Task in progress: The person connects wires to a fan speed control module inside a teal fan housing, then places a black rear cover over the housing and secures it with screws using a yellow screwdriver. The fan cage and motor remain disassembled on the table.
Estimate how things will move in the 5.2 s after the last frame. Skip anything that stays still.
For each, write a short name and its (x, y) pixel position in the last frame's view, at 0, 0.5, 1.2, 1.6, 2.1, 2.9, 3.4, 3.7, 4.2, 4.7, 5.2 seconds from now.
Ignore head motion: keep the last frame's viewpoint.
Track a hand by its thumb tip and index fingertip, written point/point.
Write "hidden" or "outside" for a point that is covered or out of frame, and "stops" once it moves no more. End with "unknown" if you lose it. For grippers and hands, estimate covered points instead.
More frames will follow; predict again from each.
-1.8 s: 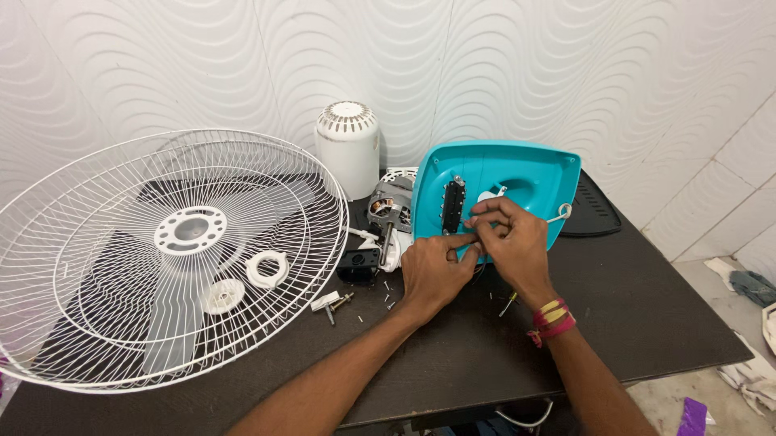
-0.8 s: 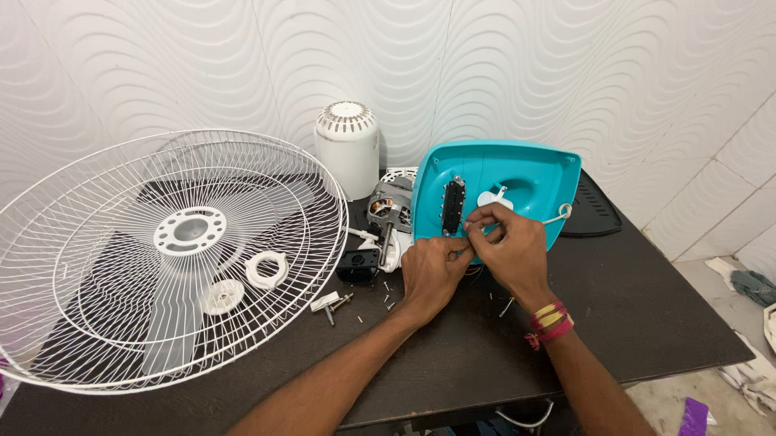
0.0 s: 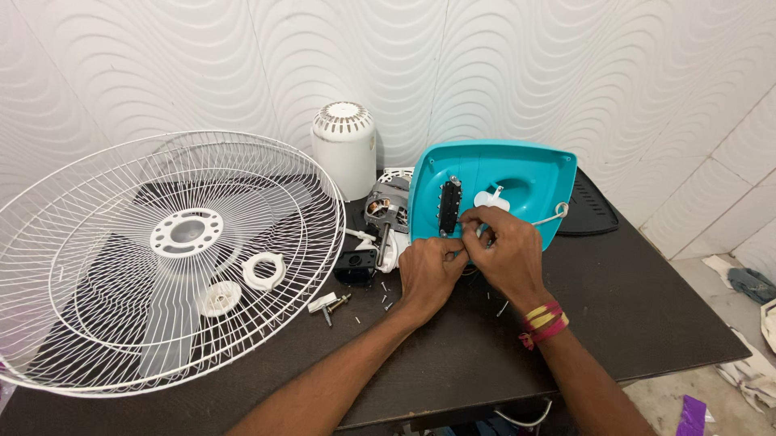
bundle of thin wires: (469, 260) (472, 259) (472, 258) (474, 251) (474, 250) (477, 251) (476, 251) (476, 251) (478, 248) (473, 245) (472, 242)
left hand: (466, 249)/(462, 258) (473, 245)/(473, 242) (474, 245)/(472, 241) (472, 242)/(467, 240) (453, 243)/(454, 237) (471, 240)/(463, 225) (461, 231)/(450, 235) (463, 235)/(453, 238) (466, 232)/(453, 236) (445, 227)/(445, 210) (448, 229)/(452, 206)
right hand: (466, 226)/(464, 220) (470, 220)/(464, 215) (465, 216)/(460, 213) (480, 207)/(471, 209) (497, 274)/(477, 251) (482, 239)/(481, 231) (478, 243)/(478, 232) (479, 240)/(478, 230) (491, 225)/(490, 215) (485, 211)/(483, 201) (475, 205)/(472, 201)

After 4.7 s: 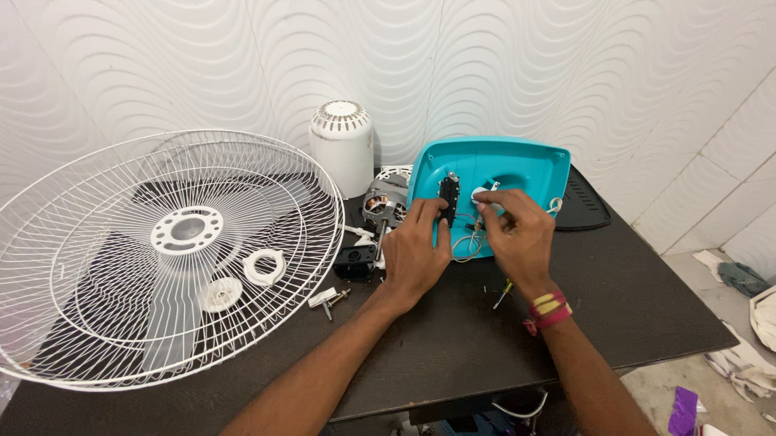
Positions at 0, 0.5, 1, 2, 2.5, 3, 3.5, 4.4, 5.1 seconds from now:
left hand: (443, 221)/(443, 205) (446, 223)/(449, 200) (446, 223)/(448, 197) (446, 227)/(449, 197) (447, 228)/(453, 199) (448, 233)/(463, 198) (449, 246)/(463, 191) (445, 244)/(466, 202) (444, 236)/(457, 224)
right hand: (482, 205)/(480, 195) (472, 200)/(470, 196) (472, 194)/(468, 192) (472, 197)/(469, 191) (467, 199)/(465, 192) (469, 200)/(466, 195) (470, 199)/(472, 194) (472, 204)/(472, 197) (460, 201)/(465, 196)

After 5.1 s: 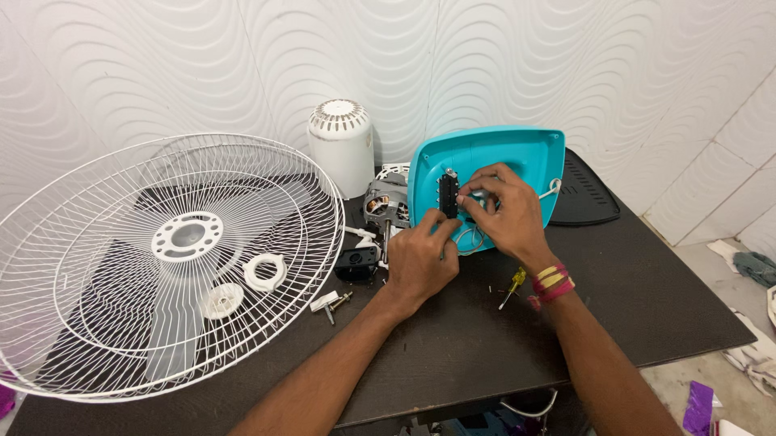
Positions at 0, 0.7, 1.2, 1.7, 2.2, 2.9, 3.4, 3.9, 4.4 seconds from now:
left hand: (445, 237)/(457, 224) (443, 234)/(453, 212) (441, 233)/(451, 211) (441, 232)/(448, 212) (439, 231)/(446, 213) (451, 237)/(459, 209) (450, 251)/(465, 206) (455, 247)/(468, 212) (451, 229)/(456, 208)
right hand: (461, 201)/(465, 195) (468, 193)/(465, 182) (512, 187)/(504, 188) (487, 240)/(477, 233) (474, 245)/(474, 240) (484, 206)/(485, 206) (485, 204)/(486, 197) (479, 202)/(481, 197) (479, 212)/(477, 203)

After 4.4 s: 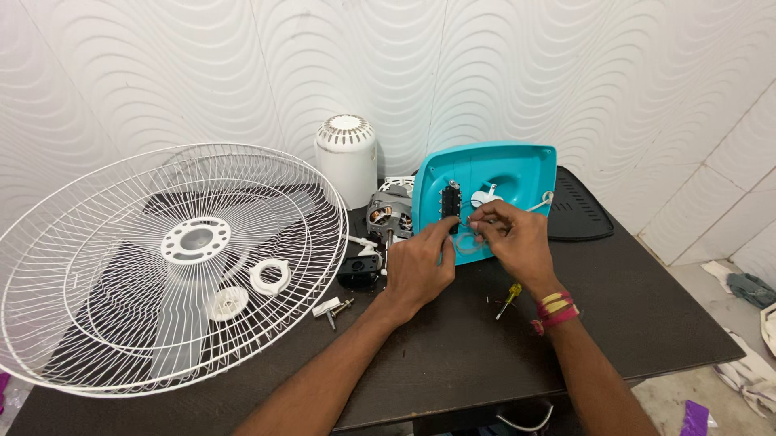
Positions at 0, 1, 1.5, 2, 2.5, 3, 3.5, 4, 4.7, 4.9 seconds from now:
left hand: (448, 239)/(453, 219) (421, 225)/(407, 174) (424, 226)/(411, 172) (424, 228)/(411, 173) (424, 231)/(411, 175) (425, 229)/(411, 173) (420, 225)/(406, 174) (413, 230)/(402, 177) (416, 207)/(396, 173) (407, 193)/(386, 164)
right hand: (475, 223)/(473, 214) (474, 216)/(487, 204) (473, 217)/(484, 203) (472, 217)/(486, 211) (467, 214)/(483, 206) (493, 199)/(511, 197) (550, 190)/(573, 188) (578, 206)/(574, 200) (573, 190)/(585, 180) (563, 188)/(576, 177)

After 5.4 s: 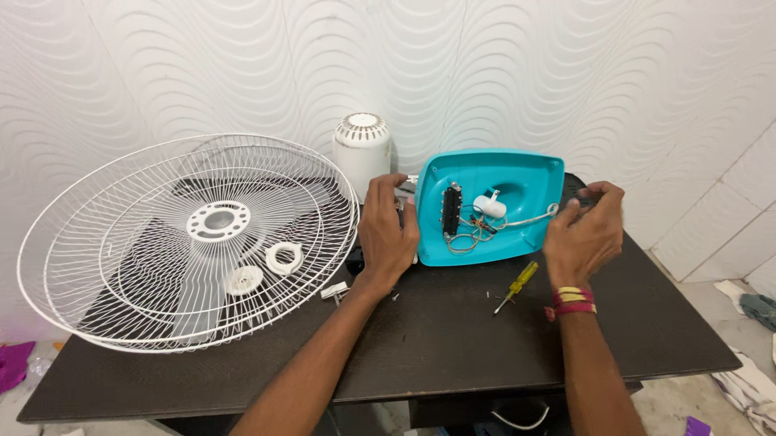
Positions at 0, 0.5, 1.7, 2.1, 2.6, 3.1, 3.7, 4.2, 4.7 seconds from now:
teal fan base housing: (489, 206) (489, 206) (472, 207) (465, 201) (477, 165) (476, 161) (481, 209) (479, 161) (482, 157)
black vented cover plate: (575, 190) (569, 209) (653, 174) (548, 211) (492, 222) (496, 221) (563, 234) (493, 220) (486, 219)
left hand: (408, 201)/(402, 178) (410, 204)/(403, 180) (411, 195)/(405, 183) (427, 198)/(411, 173) (418, 199)/(413, 173) (408, 192)/(420, 190) (405, 187)/(414, 178) (415, 195)/(415, 174) (439, 208)/(408, 163)
right hand: (573, 208)/(591, 196) (544, 246)/(554, 243) (696, 260)/(687, 246) (635, 210)/(630, 200) (551, 193)/(564, 182) (562, 202)/(568, 188) (602, 201)/(594, 199) (553, 194)/(565, 181) (538, 201)/(559, 173)

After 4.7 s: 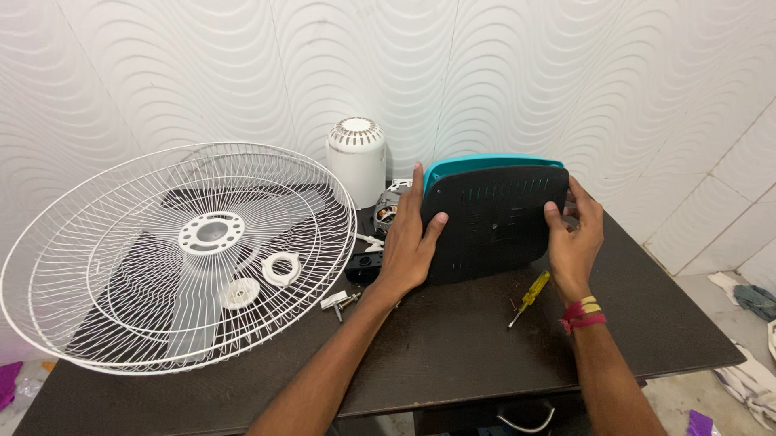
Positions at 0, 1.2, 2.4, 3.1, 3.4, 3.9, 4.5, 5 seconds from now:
teal fan base housing: (491, 162) (480, 157) (491, 166) (497, 171) (495, 170) (473, 162) (487, 164) (484, 157)
left hand: (447, 213)/(415, 168) (433, 201)/(413, 179) (454, 213)/(429, 198) (469, 225)/(434, 200) (466, 223)/(432, 200) (454, 212)/(423, 198) (474, 249)/(415, 175) (463, 266)/(431, 168)
right hand: (546, 206)/(567, 177) (539, 203)/(566, 167) (565, 195)/(561, 190) (575, 192)/(568, 230) (572, 195)/(562, 225) (513, 248)/(574, 172) (519, 262)/(575, 168) (521, 264)/(576, 171)

